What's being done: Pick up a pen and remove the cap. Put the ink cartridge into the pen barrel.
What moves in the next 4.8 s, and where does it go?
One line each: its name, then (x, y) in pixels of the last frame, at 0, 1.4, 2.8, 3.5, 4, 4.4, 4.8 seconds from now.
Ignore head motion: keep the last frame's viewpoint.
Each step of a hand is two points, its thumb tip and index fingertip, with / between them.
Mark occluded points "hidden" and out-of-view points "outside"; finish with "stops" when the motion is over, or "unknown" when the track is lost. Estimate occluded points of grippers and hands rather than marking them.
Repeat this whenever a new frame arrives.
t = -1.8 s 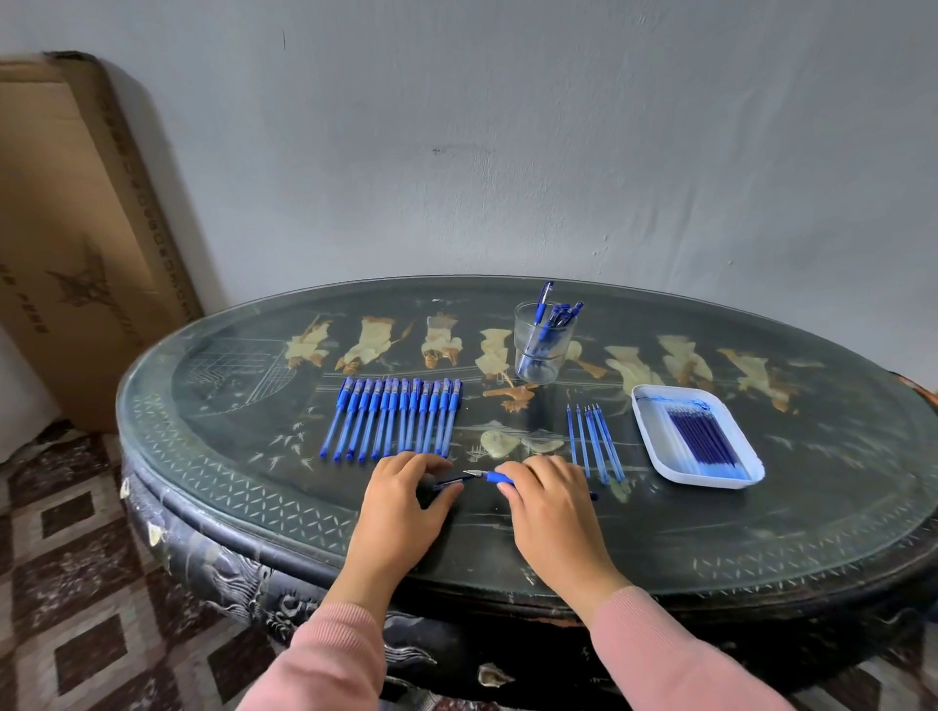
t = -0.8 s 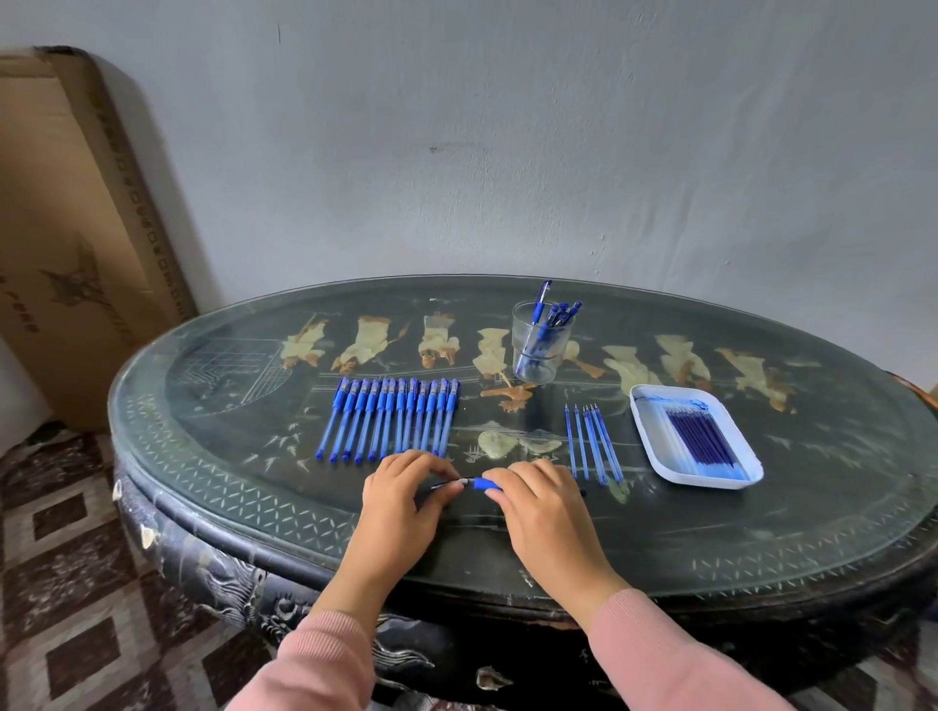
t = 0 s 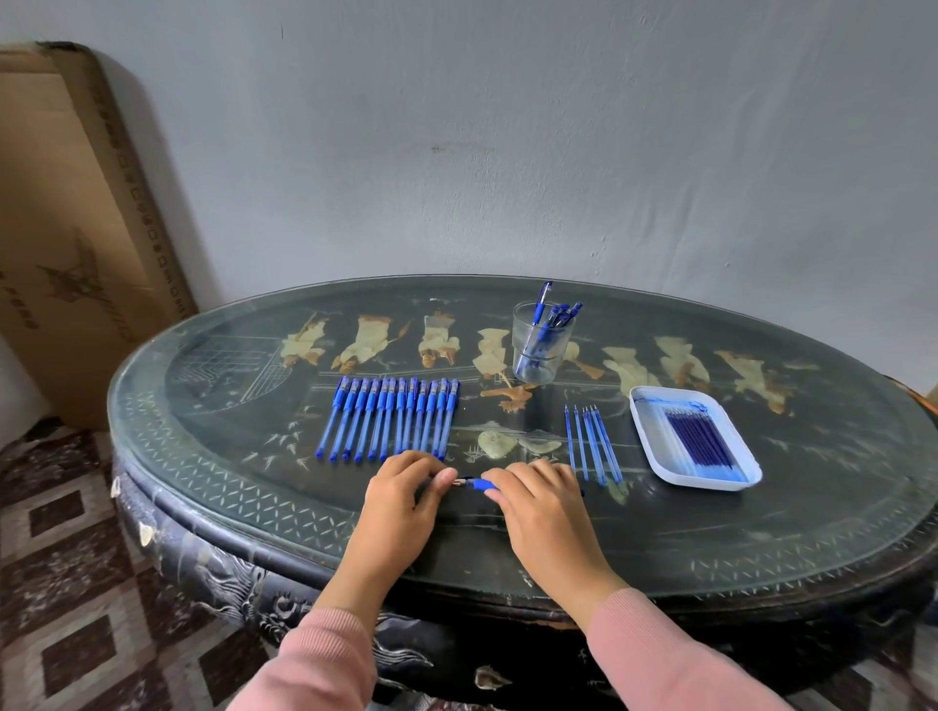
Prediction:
blue pen barrel: (513, 487) (527, 478) (528, 479) (512, 472) (515, 480) (501, 466) (405, 426)
small metal pen tip: (453, 481) (430, 472) hidden hidden hidden hidden (454, 494)
pale blue ink cartridge: hidden hidden hidden hidden (533, 431) (616, 305) (593, 422)
left hand: (452, 475)/(449, 482) (436, 484)/(429, 483) (462, 498)/(462, 473) (514, 508)/(509, 489) (515, 521)/(512, 502) (500, 507)/(497, 486) (417, 458)/(409, 441)
right hand: (494, 492)/(487, 484) (513, 486)/(509, 467) (512, 478)/(508, 465) (514, 441)/(516, 435) (538, 413)/(534, 416) (672, 255)/(669, 254) (575, 386)/(576, 384)

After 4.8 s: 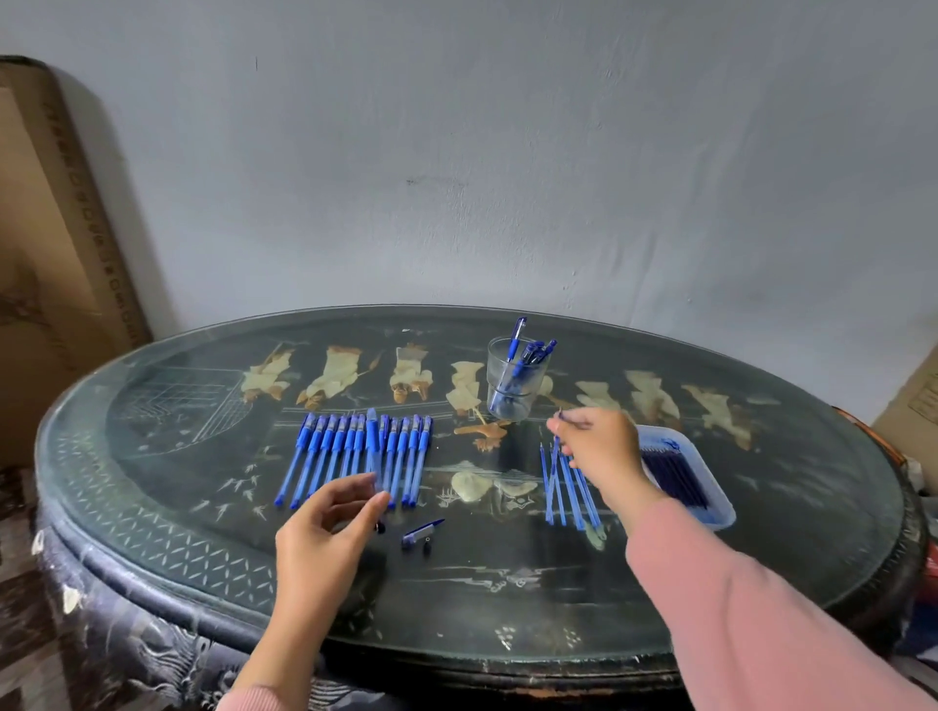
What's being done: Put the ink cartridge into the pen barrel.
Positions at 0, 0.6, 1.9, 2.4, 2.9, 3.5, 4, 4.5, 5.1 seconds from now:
blue pen barrel: (375, 472) (376, 475) (379, 479) (382, 477) (394, 490) (391, 488) stops
pale blue ink cartridge: (570, 463) (553, 485) (552, 485) (552, 485) hidden hidden hidden hidden hidden
dark blue ink cartridge: hidden hidden hidden (662, 440) (475, 388) (447, 367) (411, 404) (386, 475) (388, 474)
left hand: (388, 507)/(379, 489) (387, 508)/(377, 491) (391, 511)/(382, 496) (393, 514)/(384, 494) (395, 522)/(394, 502) (395, 521)/(393, 500) stops
right hand: (551, 426)/(552, 423) (529, 460)/(538, 464) (673, 497)/(676, 489) (677, 450)/(679, 442) (462, 405)/(460, 407) (431, 396)/(426, 395) (405, 434)/(400, 432) (433, 476)/(424, 471) (433, 526)/(435, 527)

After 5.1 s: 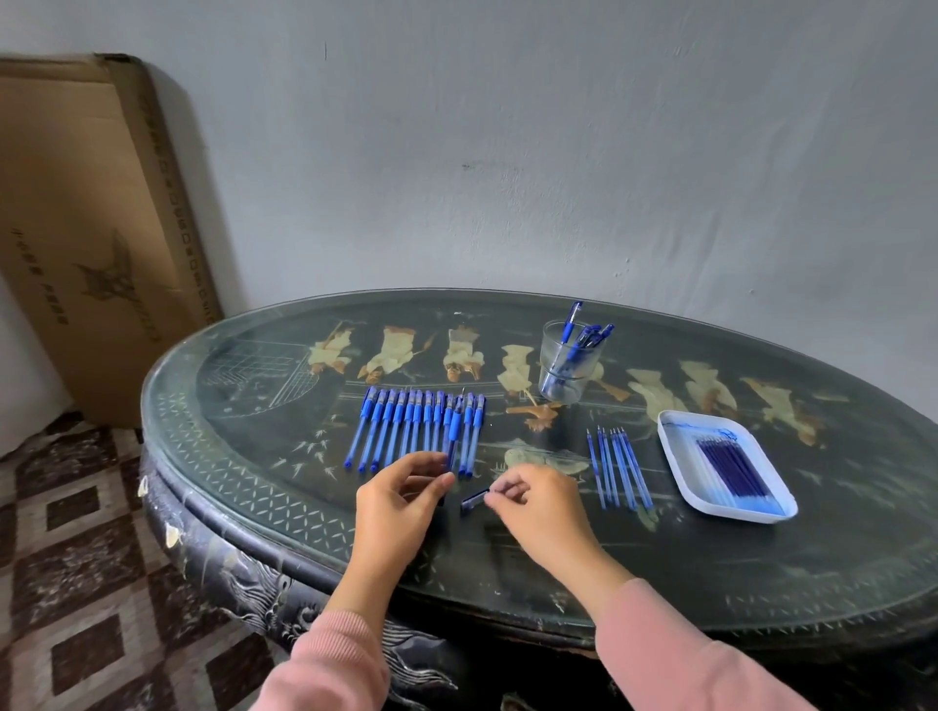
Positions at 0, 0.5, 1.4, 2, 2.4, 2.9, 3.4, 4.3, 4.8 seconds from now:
clear and blue pen cap: (475, 500) (475, 500) (475, 500) (475, 500) (475, 500) (475, 500) (475, 500) (512, 401) (483, 392)
small metal pen tip: (488, 501) (487, 395) (474, 406) (473, 406) (476, 405) (470, 406) (448, 397) (472, 402) (481, 402)
right hand: (489, 495)/(491, 496) (489, 395)/(486, 392) (469, 407)/(474, 394) (467, 407)/(470, 393) (476, 407)/(470, 403) (471, 405)/(471, 407) (486, 415)/(490, 388) (515, 403)/(514, 398) (486, 394)/(474, 370)

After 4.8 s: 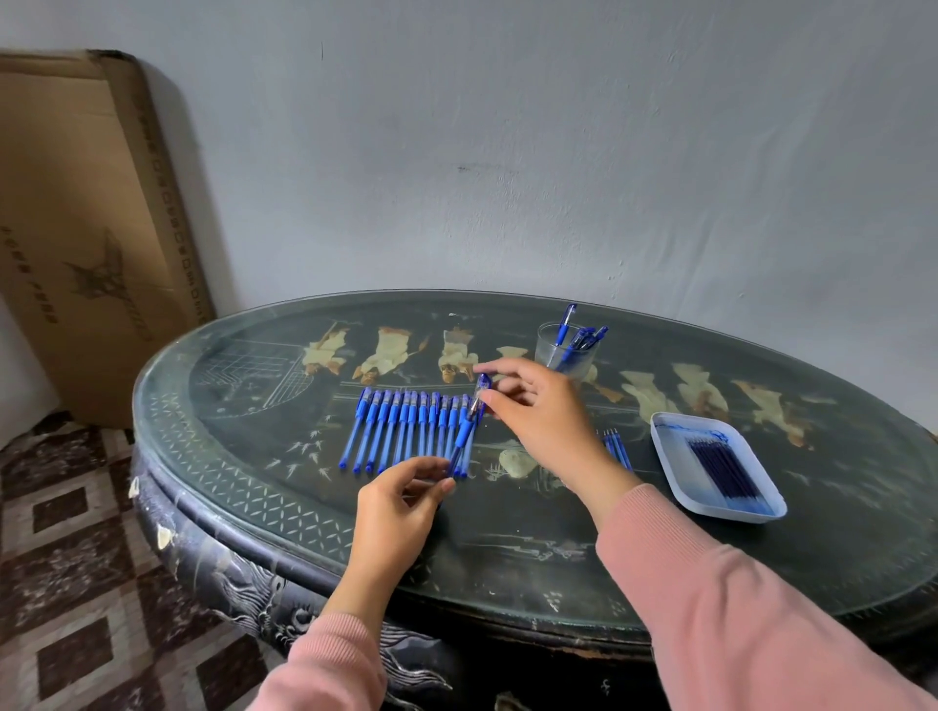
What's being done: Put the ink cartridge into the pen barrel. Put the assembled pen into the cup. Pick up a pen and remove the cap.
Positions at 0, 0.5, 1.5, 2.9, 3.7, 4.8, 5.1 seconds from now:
blue pen barrel: (454, 456) (449, 452) (601, 300) hidden hidden hidden hidden
clear and blue pen cap: (479, 393) (466, 406) (640, 267) hidden hidden hidden hidden
blue pen barrel: (469, 440) (469, 440) (469, 440) (467, 429) (497, 437) (562, 509) (571, 508)
clear and blue pen cap: (476, 403) (476, 403) (476, 403) (465, 400) (516, 467) (466, 480) (465, 488)
blue capped pen: (461, 434) (461, 434) (461, 434) (461, 434) (478, 430) stops
left hand: (449, 490)/(447, 471) (445, 491)/(445, 474) (443, 481)/(449, 468) (432, 478)/(440, 457) (444, 482)/(447, 459) (460, 489)/(461, 507) (461, 504)/(465, 496)
right hand: (482, 395)/(470, 371) (469, 412)/(474, 414) (640, 279)/(644, 259) (466, 439)/(477, 446) (522, 485)/(523, 487) (529, 519)/(529, 511) (538, 510)/(542, 500)

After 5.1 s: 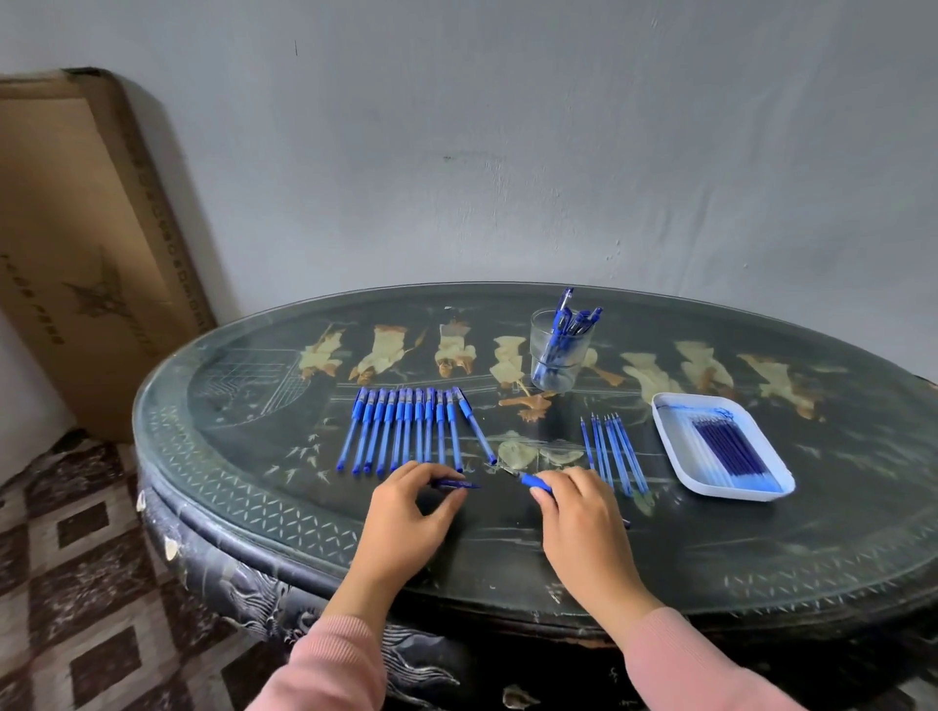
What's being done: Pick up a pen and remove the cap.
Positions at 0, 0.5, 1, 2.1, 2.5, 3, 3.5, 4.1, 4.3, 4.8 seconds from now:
blue pen barrel: (567, 497) (557, 499) (553, 498) (537, 503) (548, 501) (550, 506) stops
clear and blue pen cap: (456, 484) (467, 496) (475, 519) stops
small metal pen tip: (511, 472) (505, 474) (500, 478) (482, 495) (494, 496) (497, 500) (494, 500) (493, 496) (487, 497) (433, 481)
left hand: (459, 499)/(462, 490) (464, 507)/(473, 493) (473, 502)/(472, 478) (490, 499)/(487, 475) (493, 512)/(498, 493) (502, 504)/(501, 490) (496, 497)/(492, 499) (500, 511)/(497, 487) (484, 496)/(482, 507) (440, 480)/(434, 483)
right hand: (538, 500)/(542, 490) (535, 502)/(538, 491) (531, 505)/(533, 494) (513, 511)/(507, 502) (528, 511)/(519, 493) (530, 509)/(520, 500) (527, 514)/(520, 501) (529, 513)/(521, 500) (531, 511)/(521, 500) (534, 509)/(529, 498)

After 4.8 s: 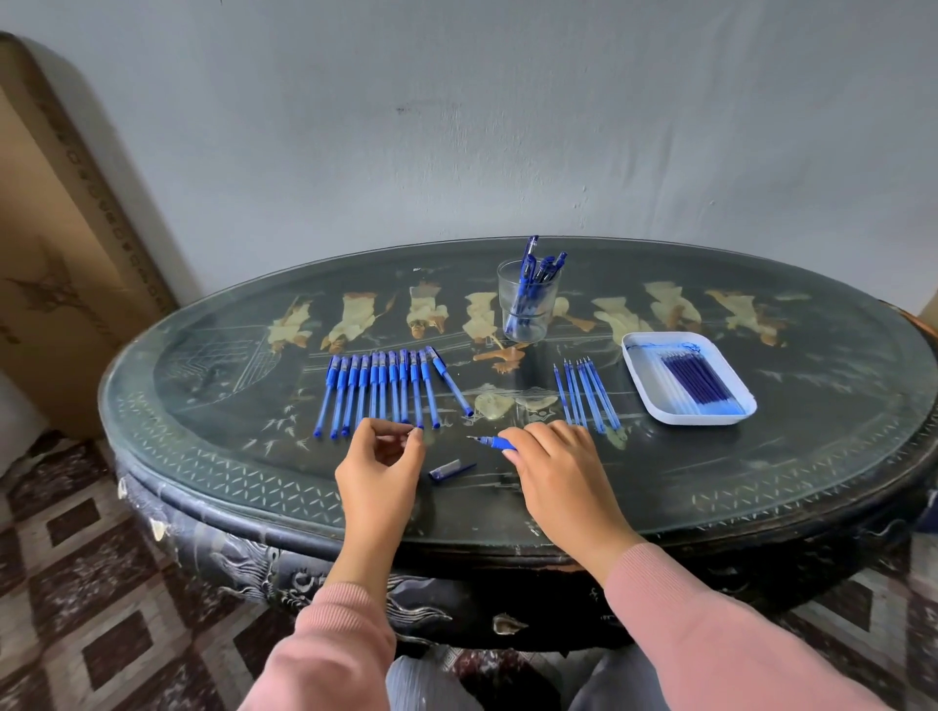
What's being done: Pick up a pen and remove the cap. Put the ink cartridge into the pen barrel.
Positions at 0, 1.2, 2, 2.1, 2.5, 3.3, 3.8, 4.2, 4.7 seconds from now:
blue pen barrel: (528, 450) (528, 451) (541, 433) (540, 439) (541, 448) (410, 397) (368, 395) (375, 396) (376, 395)
small metal pen tip: (409, 437) hidden (440, 447) stops
pale blue ink cartridge: (479, 440) (480, 437) (555, 379) (556, 387) (570, 392) (599, 307) (567, 391) (572, 401) (573, 402)
left hand: (416, 434)/(410, 439) (444, 449)/(443, 429) (550, 457)/(550, 442) (550, 461)/(547, 446) (551, 467)/(551, 454) (430, 414)/(417, 393) (384, 410)/(372, 393) (390, 412)/(378, 397) (391, 413)/(379, 398)
right hand: (511, 454)/(506, 444) (509, 456)/(507, 442) (537, 411)/(543, 403) (546, 399)/(555, 394) (584, 356)/(585, 361) (617, 284)/(622, 266) (544, 368)/(555, 358) (552, 381)/(555, 380) (562, 375)/(567, 378)

